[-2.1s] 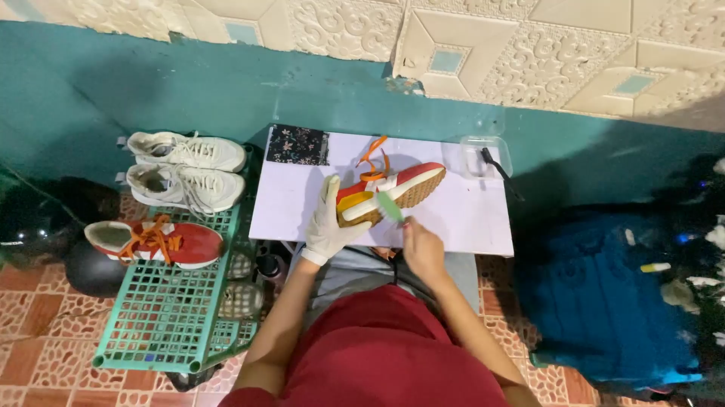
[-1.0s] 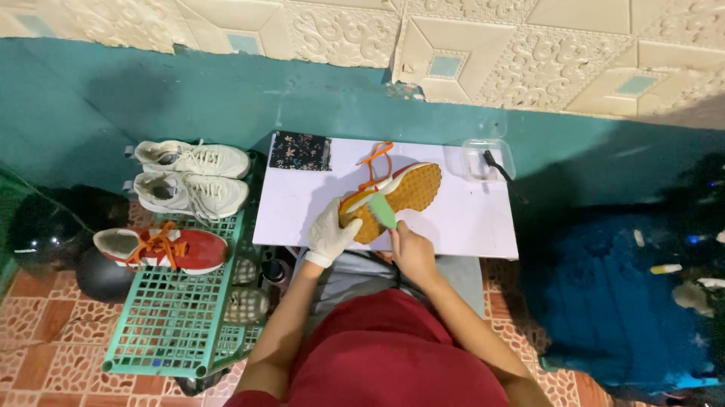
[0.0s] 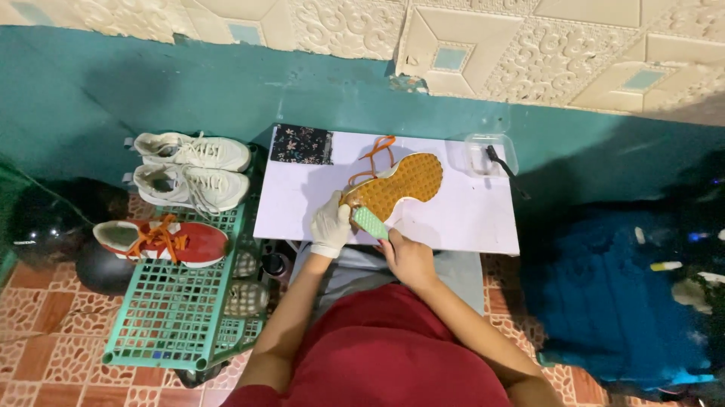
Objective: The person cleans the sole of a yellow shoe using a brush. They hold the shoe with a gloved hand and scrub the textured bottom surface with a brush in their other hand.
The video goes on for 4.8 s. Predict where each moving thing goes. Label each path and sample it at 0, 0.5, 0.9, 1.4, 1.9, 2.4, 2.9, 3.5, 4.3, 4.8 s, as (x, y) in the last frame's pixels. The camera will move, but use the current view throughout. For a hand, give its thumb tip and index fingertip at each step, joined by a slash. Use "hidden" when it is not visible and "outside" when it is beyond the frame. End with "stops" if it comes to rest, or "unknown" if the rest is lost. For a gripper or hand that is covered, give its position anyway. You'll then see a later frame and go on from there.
green scrub brush: (378, 231) (372, 216) (374, 224) (385, 226) (410, 207) (460, 178) (453, 181) (453, 181) (498, 164) (503, 152)
left hand: (347, 202)/(344, 194) (348, 202)/(346, 196) (348, 202)/(348, 199) (352, 205)/(348, 193) (367, 210)/(354, 188) (368, 213)/(350, 181) (377, 221)/(360, 184) stops
right hand: (382, 242)/(392, 242) (376, 229)/(387, 231) (379, 236)/(390, 236) (388, 238)/(396, 233) (409, 221)/(415, 222) (456, 193)/(460, 185) (449, 198)/(451, 186) (450, 198)/(451, 182) (486, 181)/(495, 170) (516, 173)/(519, 165)

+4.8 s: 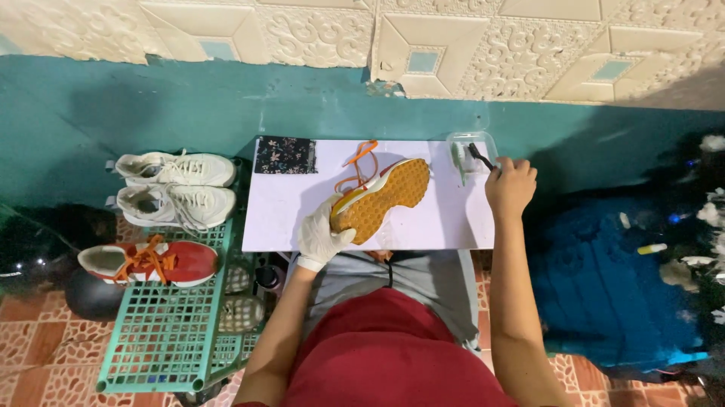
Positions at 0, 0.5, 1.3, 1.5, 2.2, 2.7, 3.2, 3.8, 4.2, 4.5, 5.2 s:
red sneaker with yellow sole and orange laces: (381, 198) (372, 178) (359, 217) (366, 211) (393, 207) (385, 144) (386, 123) (387, 122) (390, 110) stops
black toothbrush: (491, 166) (486, 164) (486, 231) (490, 235) (488, 176) (443, 142) (441, 135) (443, 144) (439, 152) (443, 152) (447, 136)
left hand: (361, 230)/(342, 194) (322, 196)/(323, 189) (300, 226)/(312, 209) (305, 216)/(320, 202) (343, 218)/(349, 217) (351, 160)/(333, 148) (350, 134)/(338, 122) (352, 136)/(341, 119) (349, 126)/(349, 109) stops
right hand: (498, 171)/(500, 163) (491, 173)/(486, 165) (491, 247)/(486, 233) (493, 252)/(489, 235) (495, 198)/(491, 179) (451, 161)/(444, 146) (454, 151)/(448, 143) (451, 153)/(449, 165) (447, 160)/(445, 169) (449, 158)/(447, 169) (455, 148)/(456, 164)

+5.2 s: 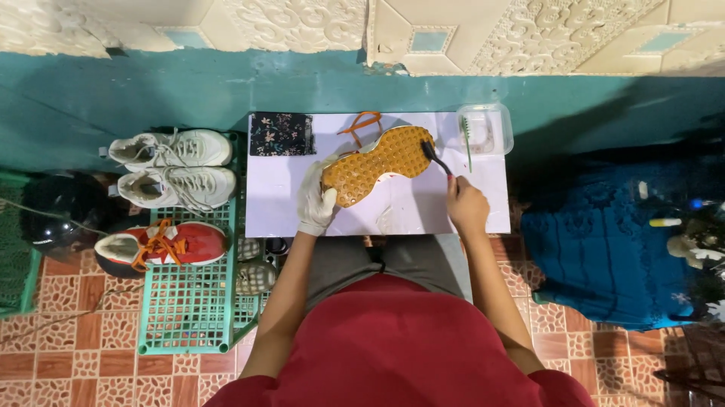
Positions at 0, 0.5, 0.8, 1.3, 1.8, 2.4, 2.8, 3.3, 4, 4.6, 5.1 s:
black toothbrush: (444, 166) (426, 183) (435, 185) (424, 196) (419, 184) (434, 171) (421, 172) (409, 171) (407, 165) (365, 200) (400, 178)
right hand: (451, 180)/(453, 190) (441, 200)/(433, 185) (445, 200)/(441, 190) (436, 207)/(436, 203) (429, 194)/(427, 197) (440, 185)/(442, 189) (431, 185)/(434, 189) (421, 182)/(424, 182) (417, 173)/(418, 181) (378, 213)/(383, 205) (413, 192)/(418, 191)

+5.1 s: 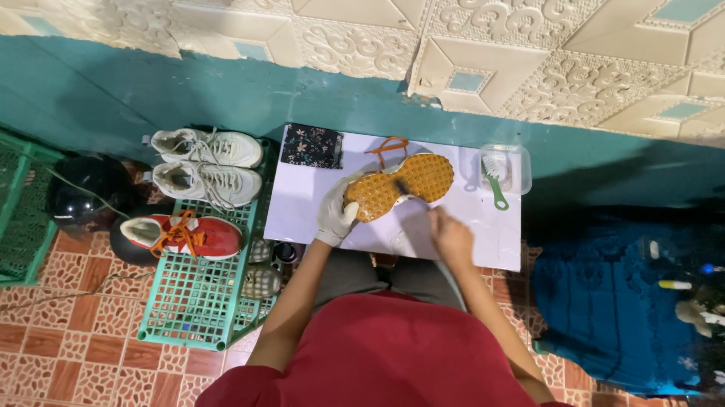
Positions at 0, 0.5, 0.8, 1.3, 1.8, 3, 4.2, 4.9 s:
black toothbrush: (420, 200) (446, 198) (451, 206) (450, 213) (457, 205) (457, 205) (465, 193) (460, 193)
right hand: (431, 215)/(435, 215) (453, 213)/(455, 216) (460, 219)/(459, 222) (457, 225)/(457, 225) (465, 211)/(470, 214) (464, 206)/(468, 208) (475, 204)/(464, 215) (469, 206)/(461, 215)

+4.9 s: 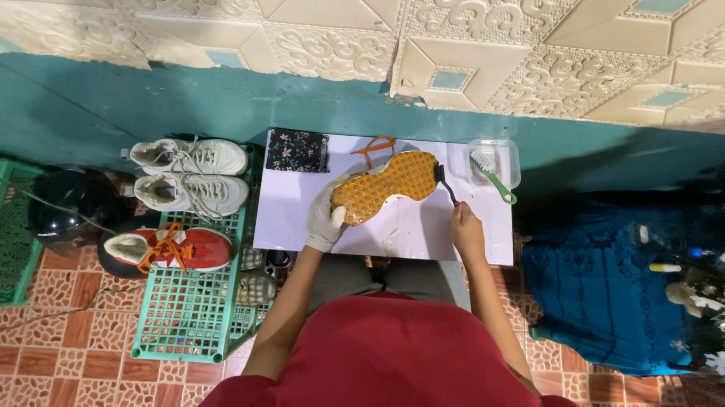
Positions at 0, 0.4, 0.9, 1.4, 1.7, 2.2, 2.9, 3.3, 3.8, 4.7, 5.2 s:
black toothbrush: (451, 192) (443, 192) (433, 196) (425, 202) (415, 206) (454, 192) (393, 207) (445, 188) (400, 201) (436, 189) (416, 190)
right hand: (460, 205)/(452, 214) (452, 207)/(448, 214) (440, 212)/(439, 219) (432, 218)/(434, 223) (425, 223)/(428, 224) (459, 209)/(459, 213) (402, 228)/(401, 228) (452, 208)/(449, 207) (410, 225)/(407, 222) (445, 210)/(442, 209) (421, 210)/(419, 211)

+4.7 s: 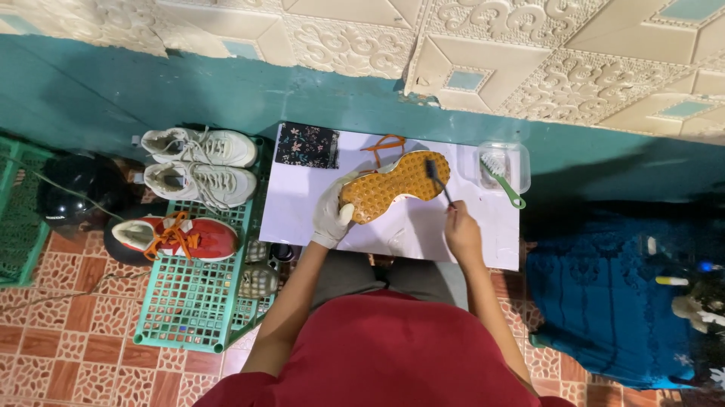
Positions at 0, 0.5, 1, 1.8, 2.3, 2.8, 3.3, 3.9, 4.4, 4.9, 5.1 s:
black toothbrush: (444, 190) (424, 189) (433, 202) (421, 191) (397, 200) (472, 174) (523, 180) (518, 180) (544, 173) (521, 173) (428, 198)
right hand: (452, 211)/(450, 210) (428, 210)/(426, 211) (441, 219)/(437, 223) (431, 215)/(424, 191) (412, 226)/(399, 202) (480, 203)/(475, 176) (529, 194)/(522, 178) (523, 195)/(517, 181) (552, 195)/(546, 172) (527, 201)/(525, 177) (444, 220)/(436, 218)

